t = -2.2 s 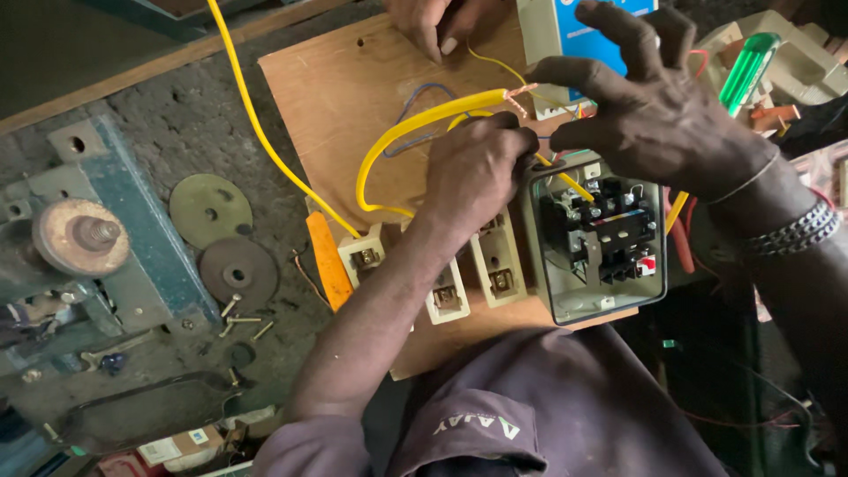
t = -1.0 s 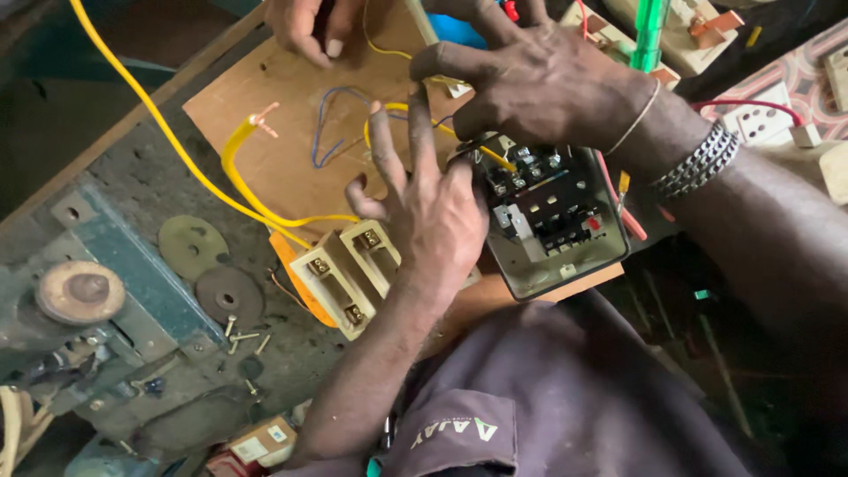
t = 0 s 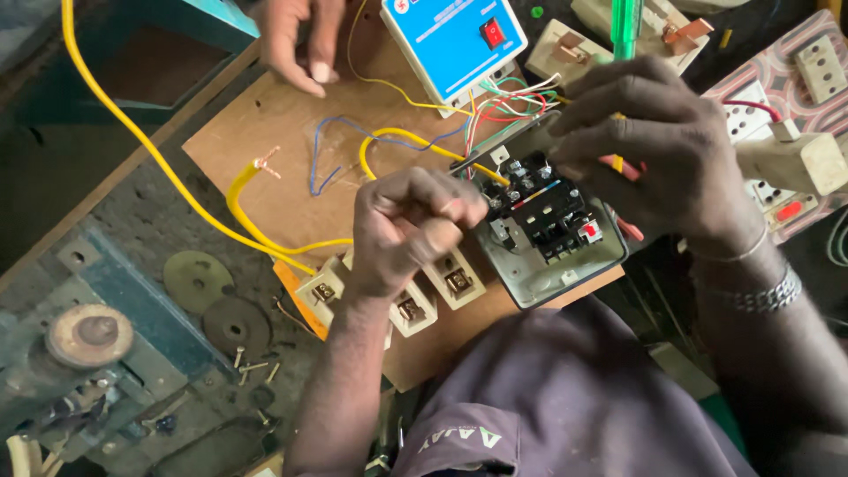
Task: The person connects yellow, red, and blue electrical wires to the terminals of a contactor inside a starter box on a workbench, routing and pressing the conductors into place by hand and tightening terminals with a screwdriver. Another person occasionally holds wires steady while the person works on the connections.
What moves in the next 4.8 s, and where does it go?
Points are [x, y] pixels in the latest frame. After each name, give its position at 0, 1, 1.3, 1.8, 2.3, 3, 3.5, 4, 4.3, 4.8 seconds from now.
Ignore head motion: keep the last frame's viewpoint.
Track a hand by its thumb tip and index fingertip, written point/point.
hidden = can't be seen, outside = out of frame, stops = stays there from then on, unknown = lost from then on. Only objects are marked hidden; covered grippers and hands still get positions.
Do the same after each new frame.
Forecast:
thin black wire: [466, 163] [500, 169] hidden hidden hidden hidden hidden hidden hidden hidden
left hand: [461, 224]/[450, 220] [492, 180]/[485, 170] [483, 185]/[494, 165] [506, 192]/[502, 188] [496, 192]/[498, 181] [493, 194]/[515, 168] [495, 183]/[527, 160] [503, 178]/[519, 161] [505, 178]/[520, 168] [502, 184]/[525, 172]
right hand: [552, 159]/[560, 145] [518, 175]/[522, 166] [544, 210]/[526, 177] [549, 194]/[553, 151] [546, 185]/[548, 151] [541, 180]/[548, 147] [547, 181]/[550, 149] [543, 209]/[538, 173] [569, 181]/[557, 149] [572, 179]/[562, 149]

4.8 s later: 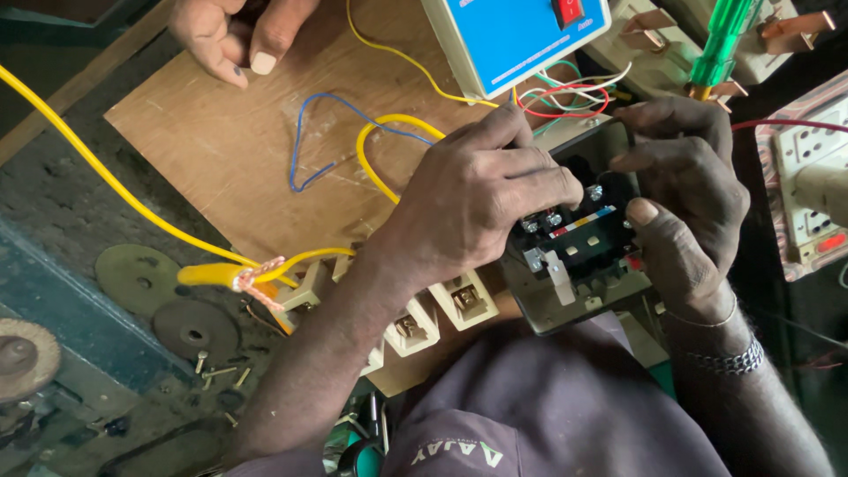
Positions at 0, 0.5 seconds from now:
left hand: [537, 199]/[571, 191] [542, 211]/[527, 210]

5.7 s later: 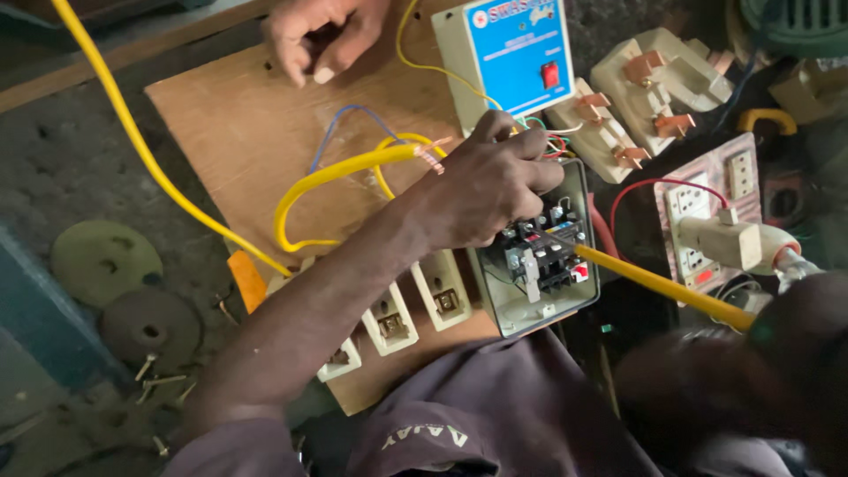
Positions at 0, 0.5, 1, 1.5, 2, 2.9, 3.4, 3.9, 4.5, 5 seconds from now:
green-handled screwdriver with yellow shaft: hidden hidden [709, 328] [697, 339] [708, 308] [723, 306] [726, 309] [720, 328] [714, 340] [710, 350]

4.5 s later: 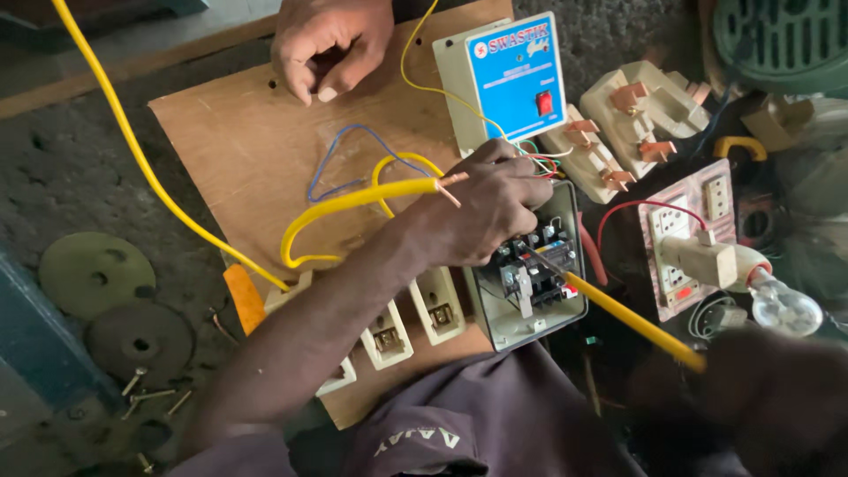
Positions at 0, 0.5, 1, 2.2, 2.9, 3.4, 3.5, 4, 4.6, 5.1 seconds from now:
short yellow wire: [401, 156] [401, 156] [401, 156] [401, 156] [406, 145] [410, 185] [409, 187] hidden hidden hidden
left hand: [506, 237]/[502, 242] [513, 236]/[504, 238] [503, 238]/[501, 228] [409, 124]/[396, 117] [392, 193]/[385, 140] [376, 199]/[387, 183] [377, 198]/[381, 195] [411, 174]/[409, 179] [396, 211]/[390, 205] [400, 213]/[420, 192]

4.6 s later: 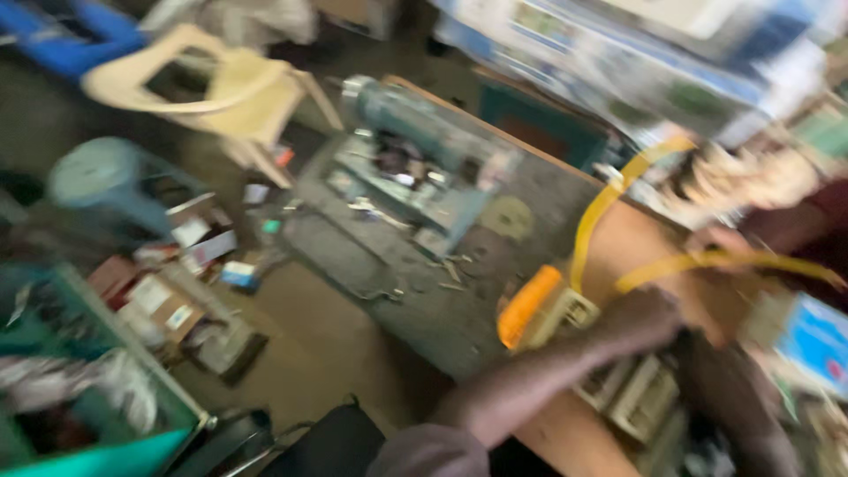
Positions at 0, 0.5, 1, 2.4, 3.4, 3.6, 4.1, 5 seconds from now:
short yellow wire: hidden hidden hidden hidden [699, 363] [694, 363] [686, 352] [718, 345]
left hand: [690, 323]/[681, 321] [692, 325]/[708, 332] [707, 324]/[709, 328] [678, 323]/[684, 320] [665, 334]/[658, 337] [659, 338]/[650, 337] [650, 344]/[649, 335] [690, 351]/[697, 352]
right hand: [681, 351]/[691, 339] [654, 355]/[672, 334] [644, 351]/[663, 338] [654, 354]/[671, 335] [740, 434]/[767, 410] [695, 426]/[739, 391] [670, 379]/[727, 363] [665, 408]/[759, 370]

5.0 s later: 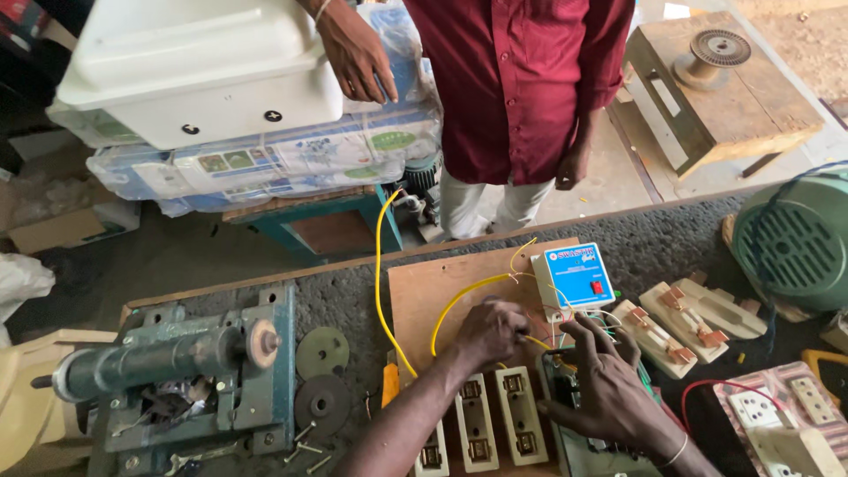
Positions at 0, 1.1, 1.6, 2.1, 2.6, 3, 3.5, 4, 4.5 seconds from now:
green-handled screwdriver with yellow shaft: [665, 405] [665, 405] [665, 405] [665, 405] [687, 410] outside [741, 377] [730, 377] [704, 387]
short yellow wire: [525, 338] [543, 336] [537, 330] [517, 335] stops
left hand: [527, 335]/[531, 332] [542, 334]/[549, 333] [544, 361]/[557, 353] [548, 394]/[556, 374] [571, 321]/[574, 304] [625, 309]/[636, 290] [630, 379]/[654, 368] [622, 377]/[645, 371] [604, 381]/[639, 383]
right hand: [544, 404]/[567, 319] [558, 424]/[563, 308] [646, 382]/[632, 354] [655, 353]/[648, 341] [656, 370]/[666, 334] outside [771, 379]/outside [787, 377]/outside outside/[799, 391]

